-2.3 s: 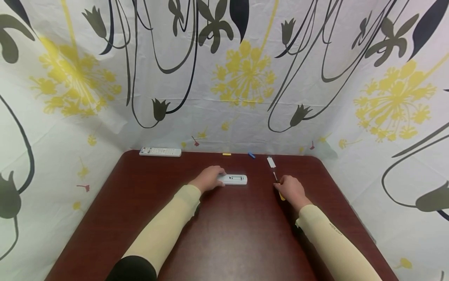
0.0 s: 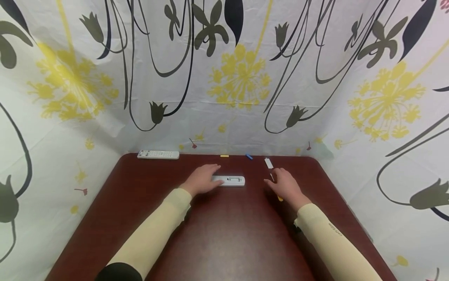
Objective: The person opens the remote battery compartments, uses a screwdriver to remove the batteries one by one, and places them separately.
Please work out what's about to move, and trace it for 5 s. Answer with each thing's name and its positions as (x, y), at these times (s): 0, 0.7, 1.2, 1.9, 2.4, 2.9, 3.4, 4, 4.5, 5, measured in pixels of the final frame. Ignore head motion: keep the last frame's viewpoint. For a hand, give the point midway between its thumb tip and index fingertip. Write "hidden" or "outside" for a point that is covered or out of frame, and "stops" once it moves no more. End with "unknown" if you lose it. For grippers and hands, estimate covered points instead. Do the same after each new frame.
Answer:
left hand: (226, 174) (221, 175) (222, 176) (212, 172) (184, 164) (163, 157) (162, 153) (162, 157) (162, 160) (166, 163)
right hand: (273, 180) (255, 177) (249, 178) (243, 179) (242, 180) (242, 182) (243, 182) (246, 184) stops

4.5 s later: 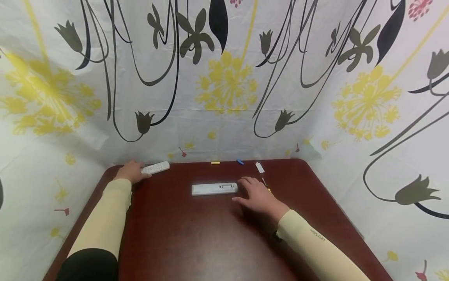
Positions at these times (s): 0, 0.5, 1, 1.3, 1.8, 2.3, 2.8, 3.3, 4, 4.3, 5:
white remote control: (149, 169) (152, 172) (153, 174) (152, 173) (155, 173) (163, 171) (180, 172) (196, 181) (209, 187) (214, 189) (216, 191)
left hand: (150, 171) (154, 174) (157, 175) (156, 174) (159, 174) (167, 172) (184, 174) (199, 183) (211, 188) (216, 190) (222, 192)
right hand: (239, 190) (240, 190) (241, 191) (241, 191) (240, 190) (239, 188) (239, 187) (238, 187) (236, 186) (232, 188) (226, 191)

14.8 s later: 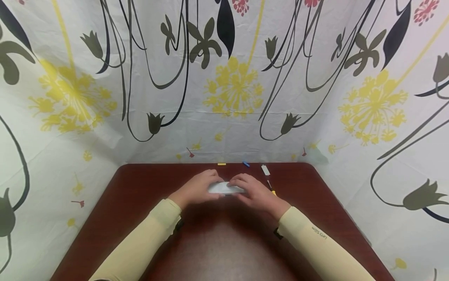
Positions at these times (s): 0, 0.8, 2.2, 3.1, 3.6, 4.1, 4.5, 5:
white battery cover: (236, 188) (237, 190) (237, 190) (236, 189) (236, 188) (237, 185) (245, 179) (255, 173)
right hand: (235, 191) (236, 194) (235, 195) (236, 194) (236, 191) (236, 187) (244, 180) (253, 173)

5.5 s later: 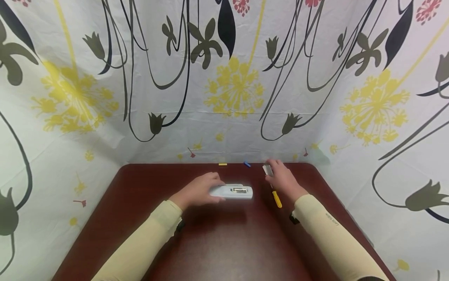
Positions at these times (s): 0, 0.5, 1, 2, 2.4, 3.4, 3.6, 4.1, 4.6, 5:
white battery cover: (269, 169) (275, 167) (277, 164) (274, 168) (273, 169) hidden hidden (273, 170) stops
right hand: (270, 170) (278, 168) (281, 166) (277, 170) (277, 171) (259, 172) (257, 174) (239, 189) (236, 192) (236, 193)

